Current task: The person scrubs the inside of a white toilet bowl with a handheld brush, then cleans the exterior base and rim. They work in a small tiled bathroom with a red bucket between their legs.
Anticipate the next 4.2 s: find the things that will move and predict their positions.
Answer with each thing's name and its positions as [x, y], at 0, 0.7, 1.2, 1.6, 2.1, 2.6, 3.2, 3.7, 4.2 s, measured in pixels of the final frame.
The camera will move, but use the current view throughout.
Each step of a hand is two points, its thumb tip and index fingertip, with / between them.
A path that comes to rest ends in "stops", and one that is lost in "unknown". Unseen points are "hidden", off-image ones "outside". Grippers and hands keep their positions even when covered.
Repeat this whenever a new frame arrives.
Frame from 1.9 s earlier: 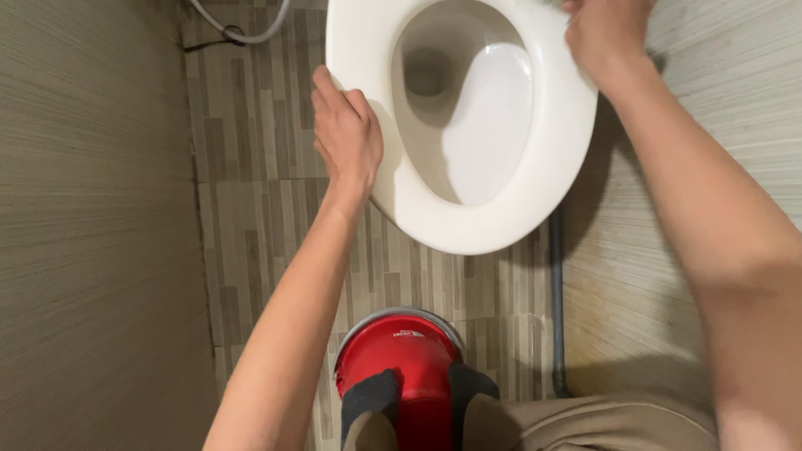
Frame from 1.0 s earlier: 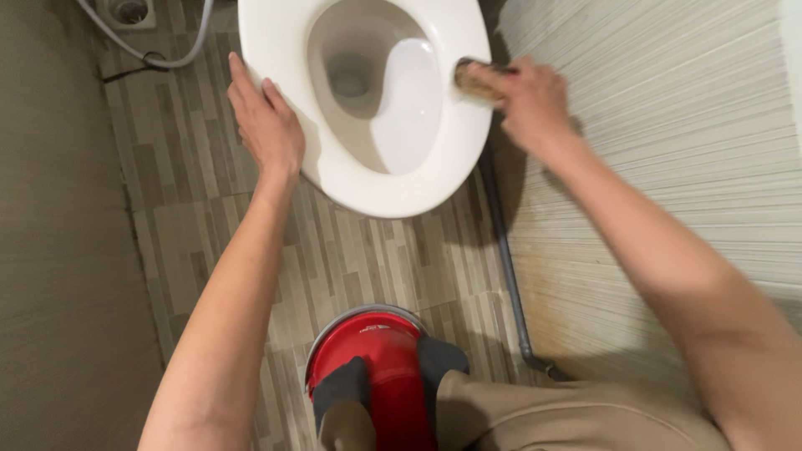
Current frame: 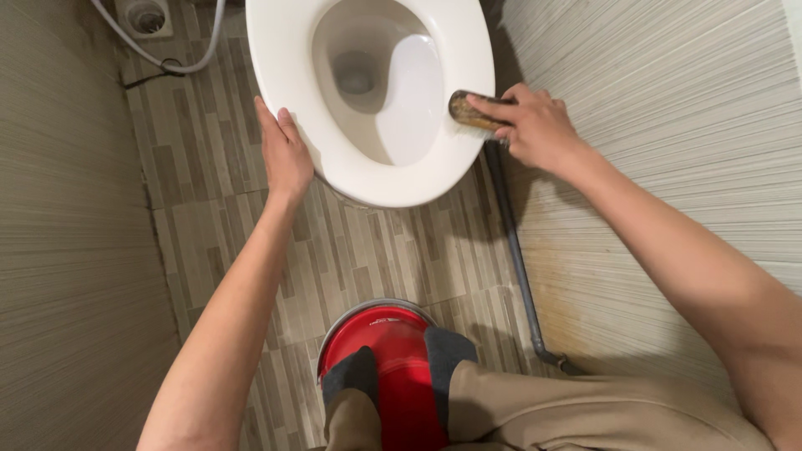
wooden scrub brush: [486, 113] [437, 151] [376, 136] [278, 109] [257, 98] [213, 67] [235, 19] hidden hidden
left hand: [281, 111]/[256, 97] [280, 112]/[258, 95] [262, 151]/[244, 126] [230, 188]/[205, 167] [318, 174]/[257, 149] [314, 179]/[253, 152] stops
right hand: [491, 134]/[461, 107] [461, 170]/[412, 149] [397, 147]/[357, 129] [305, 122]/[253, 108] [302, 96]/[232, 105] [251, 57]/[179, 72] [290, 24]/[213, 15] unknown

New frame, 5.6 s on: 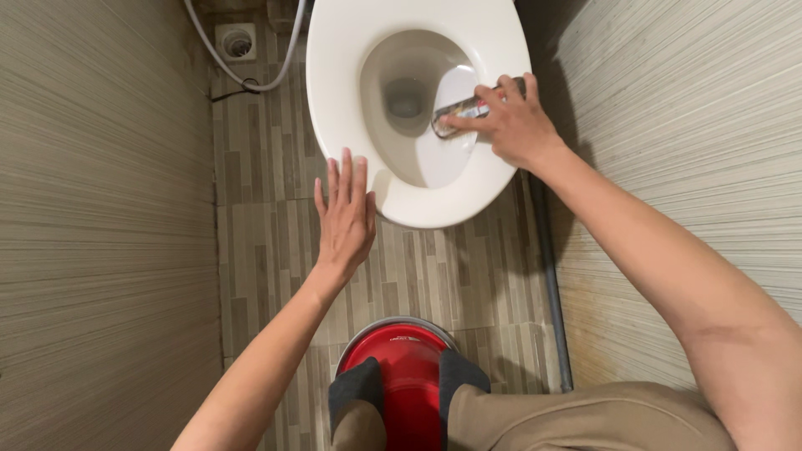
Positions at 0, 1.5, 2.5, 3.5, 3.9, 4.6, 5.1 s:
wooden scrub brush: [474, 109] [539, 104] [475, 196] [413, 197] [418, 149] [386, 108] [382, 85]
left hand: [373, 195]/[358, 159] [380, 204]/[370, 170] [380, 204]/[371, 171] [354, 208]/[344, 171] [335, 202]/[318, 169] [357, 200]/[334, 172] [381, 187]/[328, 160]
right hand: [503, 118]/[449, 115] [554, 129]/[511, 99] [490, 203]/[455, 215] [432, 213]/[395, 211] [441, 165]/[392, 141] [401, 127]/[359, 103] [402, 108]/[362, 86]

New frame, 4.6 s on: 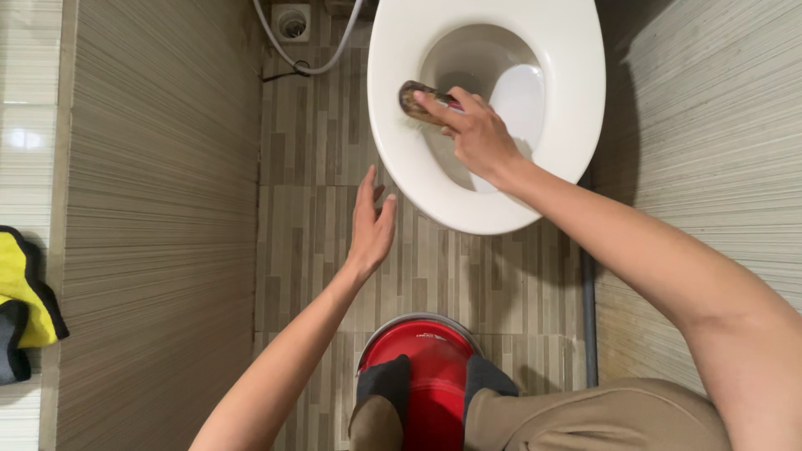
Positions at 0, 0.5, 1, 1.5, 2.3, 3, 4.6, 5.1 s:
wooden scrub brush: [434, 106] [431, 82] [380, 90] [368, 96] [438, 14] outside hidden hidden
left hand: [392, 197]/[371, 165] [418, 186]/[367, 153] [422, 188]/[365, 140] [422, 190]/[366, 140] [414, 198]/[363, 145] [412, 197]/[361, 145] [376, 155]/[382, 143] [380, 159]/[378, 149]
right hand: [445, 127]/[408, 98] [448, 108]/[412, 81] [407, 95]/[359, 91] [403, 100]/[351, 92] [459, 38]/[439, 4] [550, 29]/outside unknown

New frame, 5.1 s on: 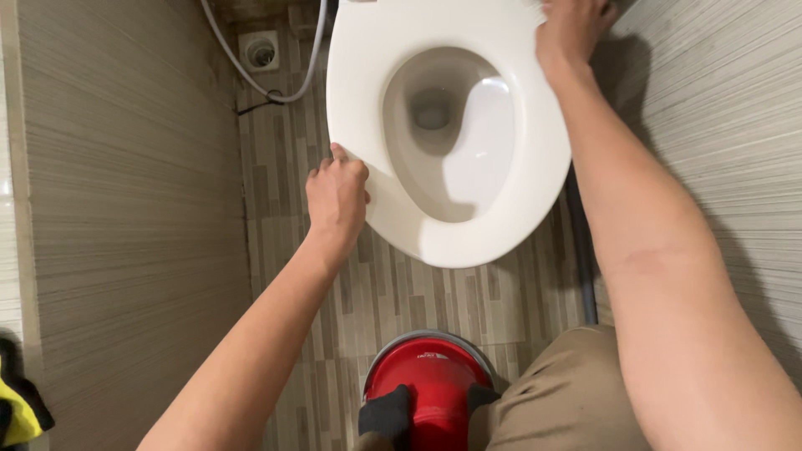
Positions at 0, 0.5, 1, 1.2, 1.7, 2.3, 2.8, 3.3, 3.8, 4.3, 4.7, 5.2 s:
wooden scrub brush: hidden [547, 6] [546, 76] [543, 114] [519, 178] [542, 173] [503, 217] [486, 204] [459, 198] [481, 192] [545, 142] [573, 154]
left hand: [357, 195]/[354, 186] [351, 191]/[354, 176] [357, 196]/[356, 172] [366, 201]/[360, 179] [422, 230]/[408, 188] [431, 241]/[419, 194] [429, 238]/[419, 194] [425, 237]/[419, 195] [421, 236]/[401, 182] [421, 236]/[402, 182] [423, 235]/[404, 183] [426, 254]/[406, 183]
right hand: [559, 12]/[554, 1] [559, 43]/[520, 0] [578, 100]/[518, 83] [569, 130]/[515, 122] [539, 192]/[491, 182] [566, 198]/[509, 179] [514, 239]/[486, 205] [489, 212]/[469, 196] [456, 203]/[442, 190] [486, 202]/[463, 184] [553, 165]/[523, 141] [580, 179]/[556, 151]

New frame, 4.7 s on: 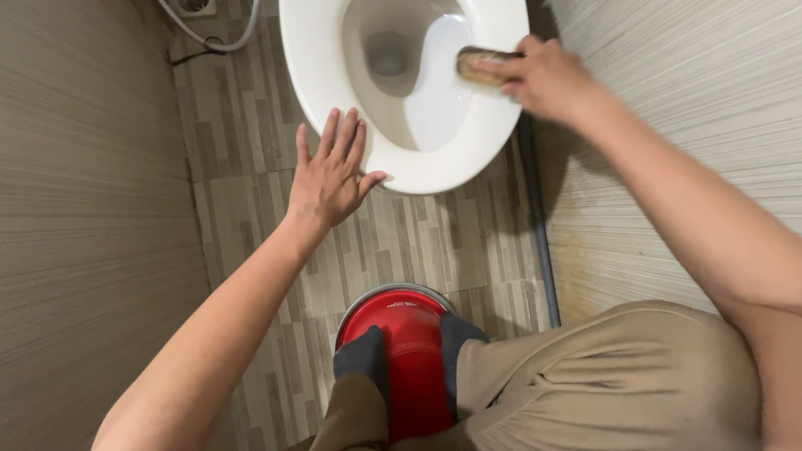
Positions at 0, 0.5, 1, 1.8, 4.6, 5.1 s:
wooden scrub brush: [491, 68] [519, 77] [538, 59] [458, 155] outside hidden
left hand: [384, 173]/[358, 122] [389, 193]/[360, 123] [385, 191]/[363, 125] [381, 192]/[358, 119] [311, 123]/[301, 50] [326, 137]/[307, 73]
right hand: [502, 90]/[470, 69] [527, 104]/[503, 74] [556, 82]/[513, 56] [492, 171]/[451, 171] outside unknown

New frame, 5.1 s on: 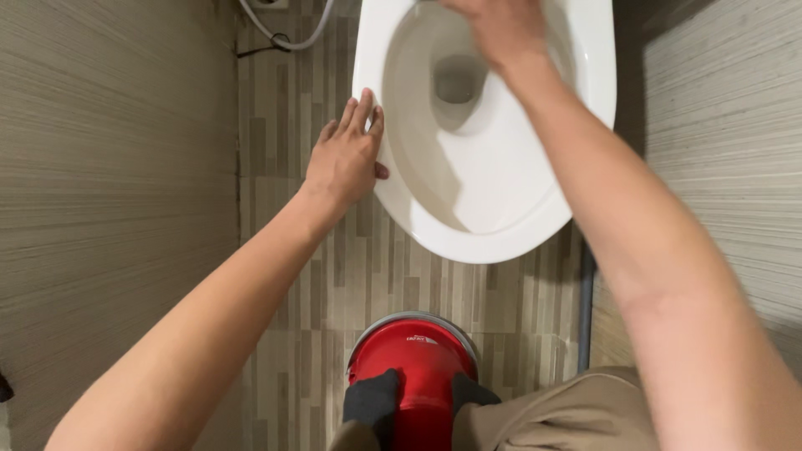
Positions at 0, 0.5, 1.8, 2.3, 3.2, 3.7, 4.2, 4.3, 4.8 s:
wooden scrub brush: hidden hidden [486, 241] [485, 232] [528, 194] [462, 233] [420, 246] [424, 207] [405, 171]
left hand: [382, 173]/[378, 106] [381, 174]/[379, 108] [378, 163]/[365, 124] [361, 165]/[352, 135] [351, 168]/[350, 146] [347, 172]/[347, 154] [339, 175]/[341, 159] stops

